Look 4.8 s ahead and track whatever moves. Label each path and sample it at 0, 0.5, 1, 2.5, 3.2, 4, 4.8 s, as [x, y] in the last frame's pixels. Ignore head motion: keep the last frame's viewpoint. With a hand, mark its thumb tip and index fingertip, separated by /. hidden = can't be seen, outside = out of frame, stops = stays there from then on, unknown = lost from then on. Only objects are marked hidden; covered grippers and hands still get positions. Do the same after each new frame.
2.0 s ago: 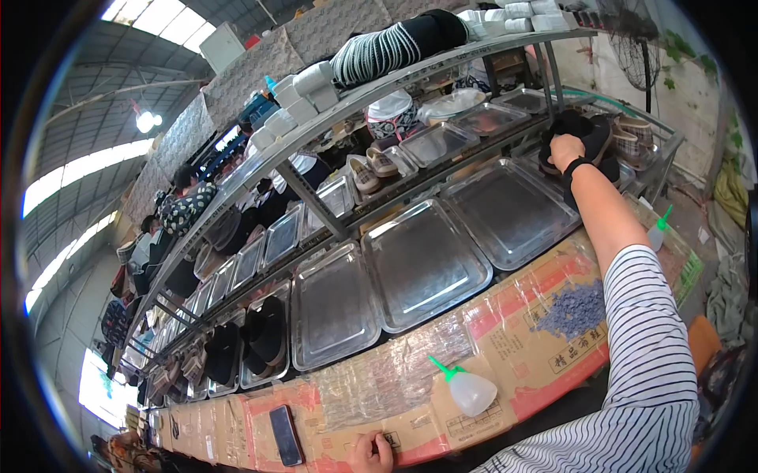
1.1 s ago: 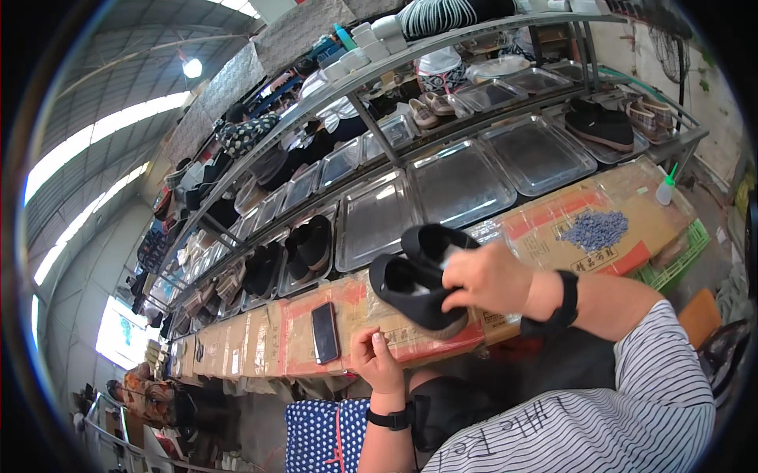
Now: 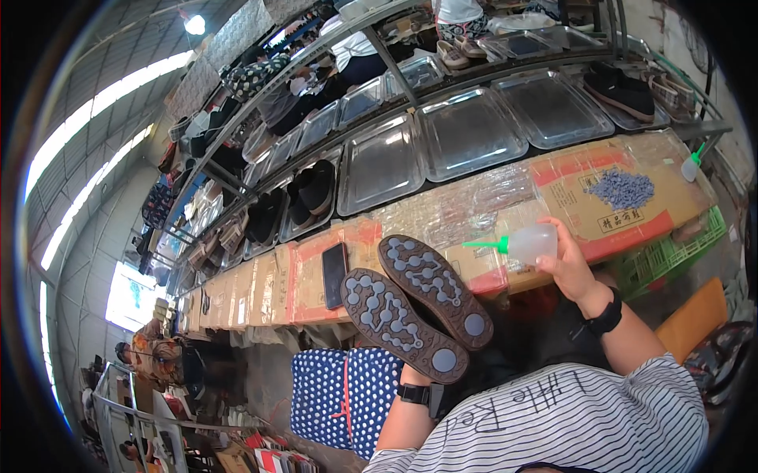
translucent glue bottle with green nozzle: [529, 244] [523, 288] [525, 292] [501, 279] [542, 222] stops
right hand: [534, 264]/[539, 223] [521, 312]/[528, 265] [523, 313]/[528, 267] [507, 290]/[500, 258] [598, 191]/[599, 187] [482, 290]/[481, 286] [492, 310]/[474, 298]

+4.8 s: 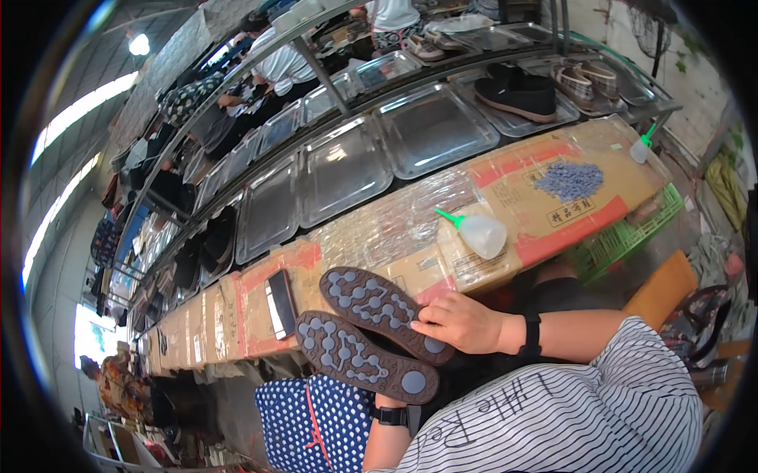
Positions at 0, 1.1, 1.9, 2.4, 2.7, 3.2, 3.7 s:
right hand: [441, 331]/[419, 321] [563, 206]/[566, 204] [411, 350]/[407, 348] [394, 368]/[393, 364] [403, 376]/[394, 369] [412, 378]/[395, 370] [420, 373]/[404, 371]

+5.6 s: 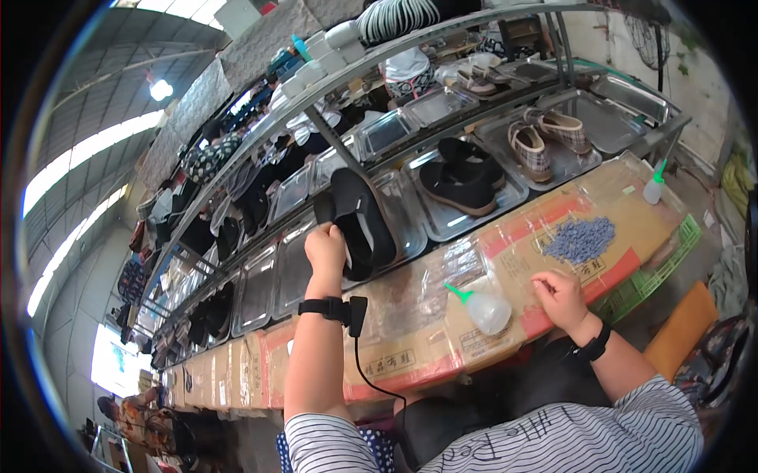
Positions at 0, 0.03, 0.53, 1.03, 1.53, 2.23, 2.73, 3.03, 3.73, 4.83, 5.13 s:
pair of black slip-on shoes: [355, 225] [364, 220] [316, 261] stops
pair of black slip-on shoes: [461, 176] [461, 176] [471, 167] [410, 231] [411, 344] [381, 343] [394, 386] [400, 388] [402, 388] [406, 387] [411, 385]
translucent glue bottle with green nozzle: [486, 311] [486, 311] [486, 311] [486, 311] [486, 311] [500, 304] [501, 330] [495, 364] [490, 372] [451, 405] [466, 355]
left hand: [347, 224]/[348, 230] [350, 212]/[352, 215] [496, 185]/[481, 168] [382, 228]/[363, 240] [379, 365]/[374, 371] [361, 352]/[369, 340] [386, 409]/[396, 394] [394, 409]/[402, 395] [404, 409]/[407, 396] [420, 392]/[415, 382] [421, 391]/[415, 380]
right hand: [545, 283]/[543, 279] [544, 283]/[542, 280] [538, 289]/[538, 287] [542, 285]/[542, 285] [541, 286]/[541, 284] [507, 319]/[514, 285] [502, 355]/[507, 307] [493, 387]/[496, 340] [490, 389]/[490, 350] [454, 422]/[439, 386] [463, 378]/[462, 335]

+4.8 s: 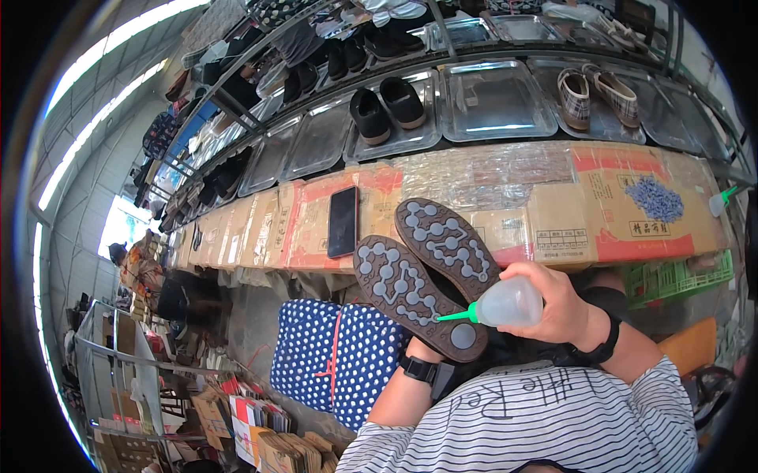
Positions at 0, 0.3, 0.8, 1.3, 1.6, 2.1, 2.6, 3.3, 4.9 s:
translucent glue bottle with green nozzle: [507, 304] [534, 252] [587, 218] stops
left hand: [442, 291]/[437, 280] [442, 290]/[436, 277] [424, 330]/[425, 314] unknown
right hand: [504, 325]/[508, 274] [531, 274]/[536, 228] [627, 222]/[632, 213] [638, 205]/[642, 201] [532, 261]/[529, 258] [500, 283]/[500, 278] [513, 298]/[508, 284] [631, 200]/[632, 196] [479, 330]/[466, 321]

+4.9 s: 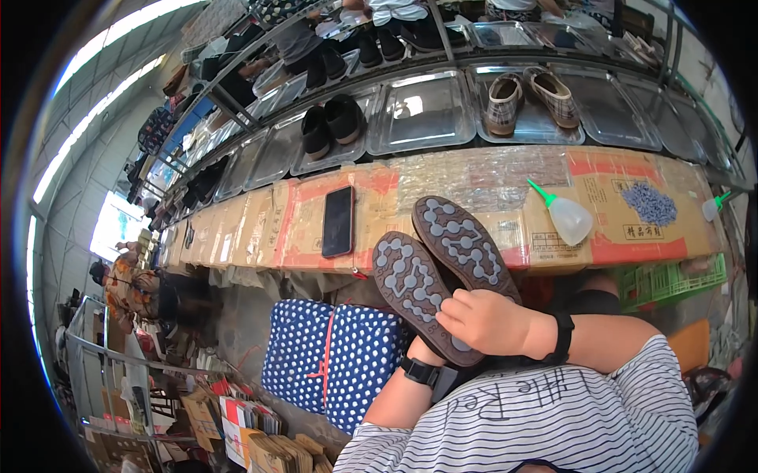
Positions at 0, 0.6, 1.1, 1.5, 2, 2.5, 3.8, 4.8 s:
right hand: [460, 328]/[446, 319] [524, 285]/[513, 278] [513, 291]/[499, 283] [614, 222]/[610, 212] [608, 231]/[604, 223] [610, 232]/[607, 224] [622, 221]/[620, 214] [637, 214]/[636, 219]

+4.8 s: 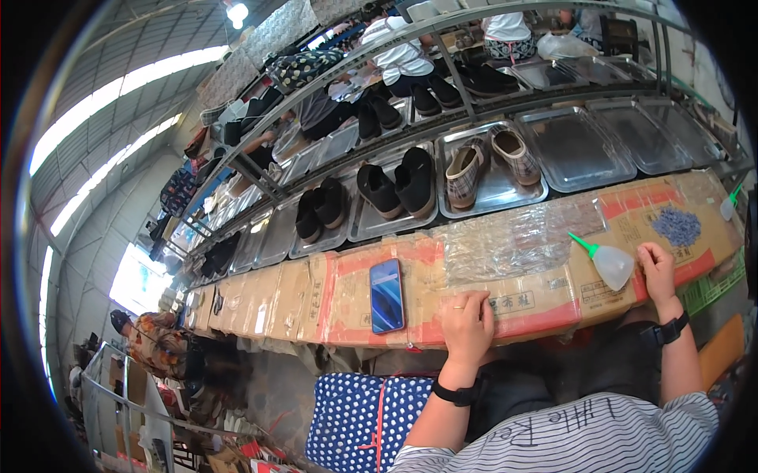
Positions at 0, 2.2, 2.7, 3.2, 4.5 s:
left hand: [484, 301]/[485, 295] [503, 309]/[506, 302] [504, 311]/[505, 304] [502, 312]/[503, 305] [498, 313]/[499, 307]
right hand: [641, 249]/[640, 254] [660, 243]/[660, 250] [659, 248]/[662, 255] [661, 244]/[661, 252] [661, 242]/[659, 250]

